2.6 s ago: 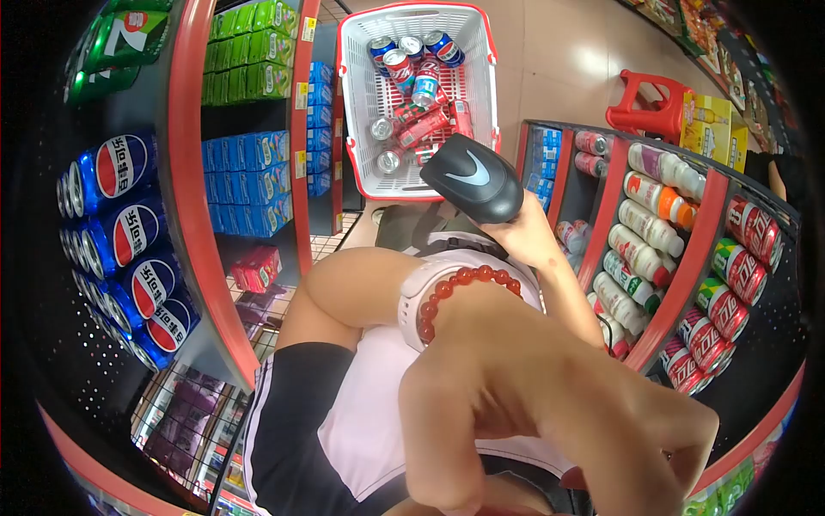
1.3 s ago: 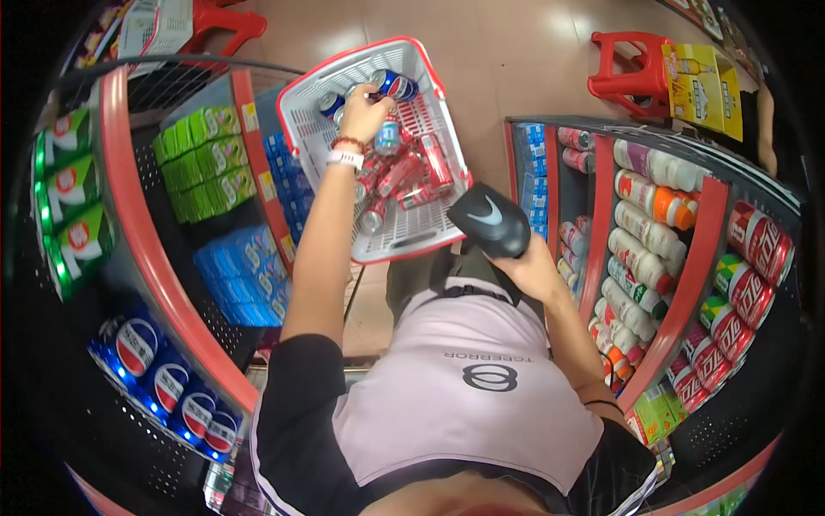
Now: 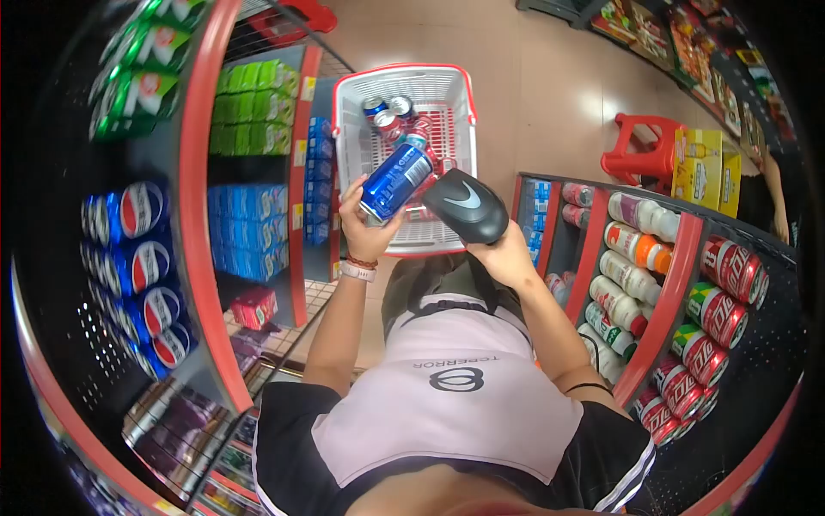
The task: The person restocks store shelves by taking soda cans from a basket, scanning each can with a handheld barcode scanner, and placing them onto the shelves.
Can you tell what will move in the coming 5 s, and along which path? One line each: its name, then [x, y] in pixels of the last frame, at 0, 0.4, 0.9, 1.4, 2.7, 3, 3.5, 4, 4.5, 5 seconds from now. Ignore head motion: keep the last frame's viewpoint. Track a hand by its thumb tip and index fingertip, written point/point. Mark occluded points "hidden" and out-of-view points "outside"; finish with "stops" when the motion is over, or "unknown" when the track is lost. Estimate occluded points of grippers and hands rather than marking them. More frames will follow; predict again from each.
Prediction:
black handheld barcode scanner: [467, 205] [402, 272] [368, 280] [367, 272] [365, 257] [368, 253] [372, 255] [393, 244] [465, 221] [510, 217]
blue Pepsi can: [396, 182] [330, 279] [216, 409] [158, 426] [129, 330] [117, 306] [114, 291] hidden hidden hidden
left hand: [405, 209]/[362, 187] [352, 294]/[298, 297] [254, 404]/[200, 434] [175, 429]/[164, 452] [138, 329]/[128, 330] [129, 312]/[122, 314] [131, 311]/[122, 307] [134, 381]/[127, 375] [373, 180]/[364, 158] [416, 112]/[399, 96]
right hand: [465, 239]/[466, 223] [413, 305]/[403, 286] [387, 308]/[383, 305] [390, 304]/[389, 295] [384, 288]/[381, 273] [384, 284]/[383, 272] [389, 287]/[387, 271] [408, 274]/[408, 251] [466, 248]/[471, 229] [501, 237]/[509, 225]

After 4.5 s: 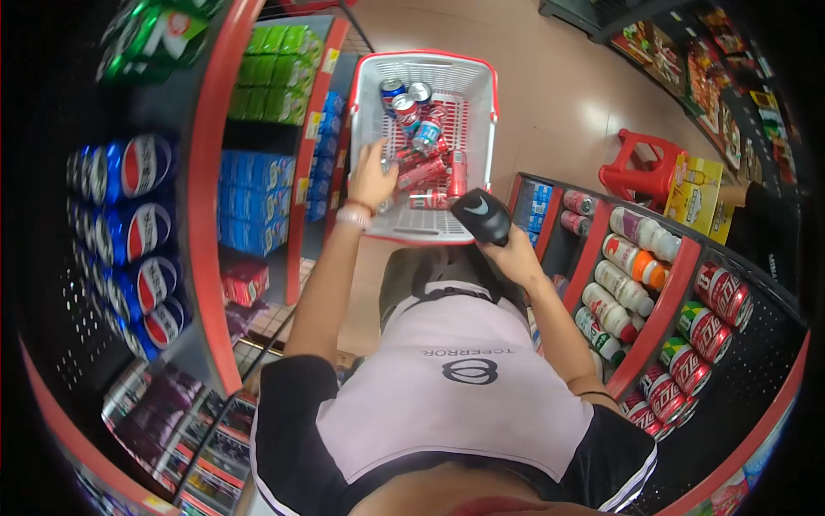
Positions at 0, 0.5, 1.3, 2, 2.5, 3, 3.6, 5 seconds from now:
black handheld barcode scanner: [482, 215] [523, 217] [460, 207] [366, 301] [346, 315] [351, 317] [352, 302] [484, 221]
blue Pepsi can: [420, 95] [421, 91] [392, 187] [318, 305] [259, 387] [167, 388] [167, 370] [173, 367]
left hand: [392, 162]/[386, 139] [435, 100]/[419, 81] [400, 211]/[368, 186] [334, 322]/[296, 314] [278, 405]/[241, 403] [157, 388]/[145, 394] [167, 370]/[138, 375] [394, 126]/[388, 105]
right hand: [481, 242]/[486, 224] [514, 235]/[521, 224] [459, 240]/[461, 224] [383, 328]/[378, 314] [365, 340]/[359, 324] [369, 340]/[364, 326] [371, 329]/[367, 309] [482, 248]/[490, 225]

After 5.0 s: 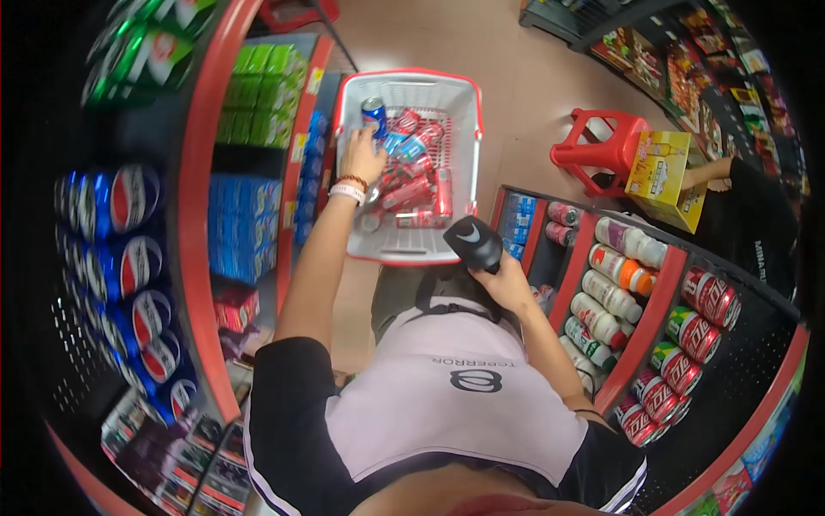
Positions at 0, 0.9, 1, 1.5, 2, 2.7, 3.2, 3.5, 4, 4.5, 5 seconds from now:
black handheld barcode scanner: [473, 243] [501, 223] [502, 222] [461, 219] [362, 310] [326, 340] [338, 341] [348, 328] [355, 323] [350, 327] [363, 324]
blue Pepsi can: [374, 117] [382, 134] [380, 137] [363, 179] [309, 291] [262, 419] [167, 473] [142, 418] [139, 409] [136, 399] [134, 390]
left hand: [380, 148]/[373, 127] [389, 150]/[381, 122] [388, 151]/[377, 125] [368, 203]/[341, 177] [321, 314]/[287, 300] [285, 433]/[246, 432] [174, 478]/[165, 474] [124, 419]/[121, 412] [117, 367]/[120, 359] [118, 389]/[122, 361] [158, 443]/[150, 430]
right hand: [472, 269]/[479, 246] [499, 244]/[508, 231] [501, 241]/[509, 226] [462, 251]/[467, 227] [380, 335]/[373, 314] [348, 364]/[339, 344] [359, 363]/[350, 340] [369, 351]/[364, 328] [375, 348]/[367, 321] [370, 350]/[364, 324] [380, 347]/[376, 320]

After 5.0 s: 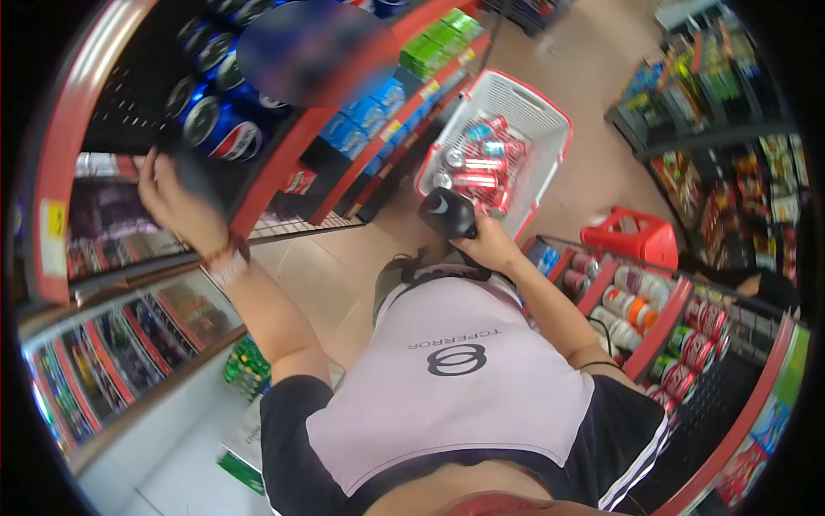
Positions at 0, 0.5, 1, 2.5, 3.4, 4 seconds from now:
black handheld barcode scanner: [447, 213] [495, 212] [558, 230] [409, 220] [399, 231] [424, 210]
red Coca-Cola can: [458, 159] [458, 159] [455, 154] [341, 236] hidden hidden
left hand: [159, 162]/[160, 151] [434, 174]/[432, 157] [466, 168]/[457, 148] [340, 266]/[310, 244] [165, 165]/[135, 181] [128, 113]/[109, 136]
right hand: [453, 239]/[456, 218] [495, 235]/[501, 219] [552, 243]/[561, 234] [419, 251]/[419, 226] [411, 258]/[407, 234] [431, 236]/[432, 214]

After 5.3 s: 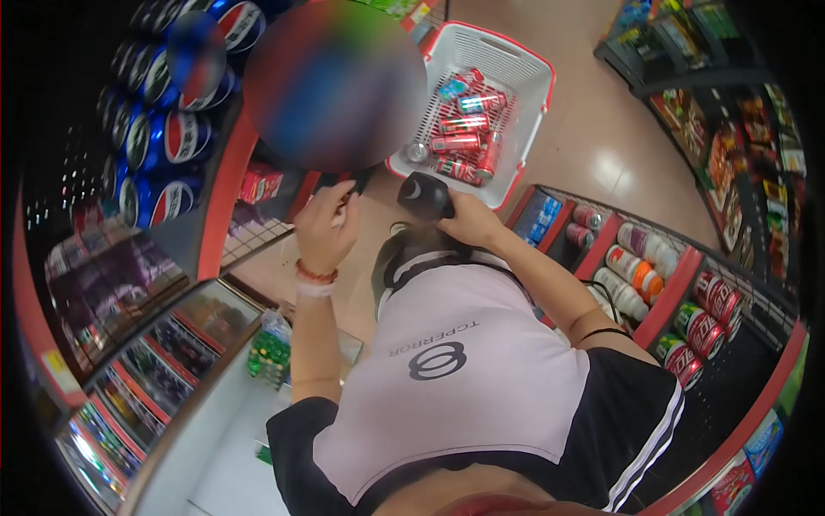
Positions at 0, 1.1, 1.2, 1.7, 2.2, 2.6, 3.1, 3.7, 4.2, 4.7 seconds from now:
black handheld barcode scanner: [424, 196] [504, 168] [496, 158] [434, 173] [380, 209] [367, 212] [372, 217] [403, 200] [412, 194] [435, 176]
red Coca-Cola can: [419, 152] [435, 132] [430, 129] [365, 189] [331, 230] [295, 264] [150, 282] hidden hidden [103, 226]
left hand: [353, 197]/[351, 186] [424, 156]/[422, 131] [418, 155]/[413, 122] [359, 221]/[338, 193] [336, 270]/[317, 255] [315, 307]/[282, 302] [151, 322]/[124, 332] [93, 211]/[82, 212] [83, 210]/[75, 216] [107, 252]/[90, 260]
right hand: [437, 222]/[441, 199] [506, 192]/[514, 175] [498, 183]/[504, 164] [443, 205]/[440, 190] [401, 237]/[393, 222] [389, 242]/[380, 227] [390, 245]/[385, 231] [415, 230]/[413, 211] [425, 222]/[421, 201] [448, 205]/[449, 184]

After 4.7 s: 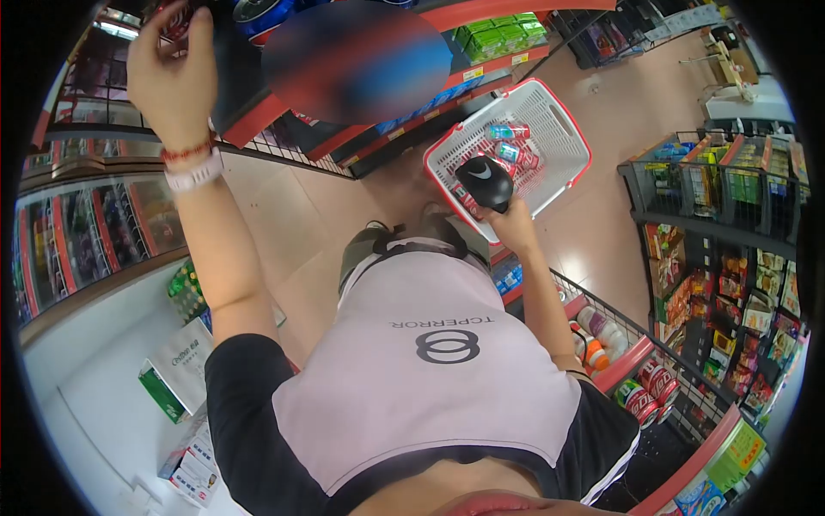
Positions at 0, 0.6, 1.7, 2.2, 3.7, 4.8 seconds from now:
black handheld barcode scanner: [485, 182] [473, 194] [460, 200] [438, 226] [487, 196] [485, 204]
left hand: [202, 17]/[175, 12] [401, 204]/[398, 185] [431, 252]/[445, 249] [411, 268]/[414, 263] [431, 265]/[430, 262] [448, 262]/[449, 255]
right hand: [484, 209]/[490, 194] [472, 218]/[483, 199] [467, 225]/[473, 180] [441, 248]/[455, 207] [483, 206]/[504, 190] [485, 212]/[497, 207]

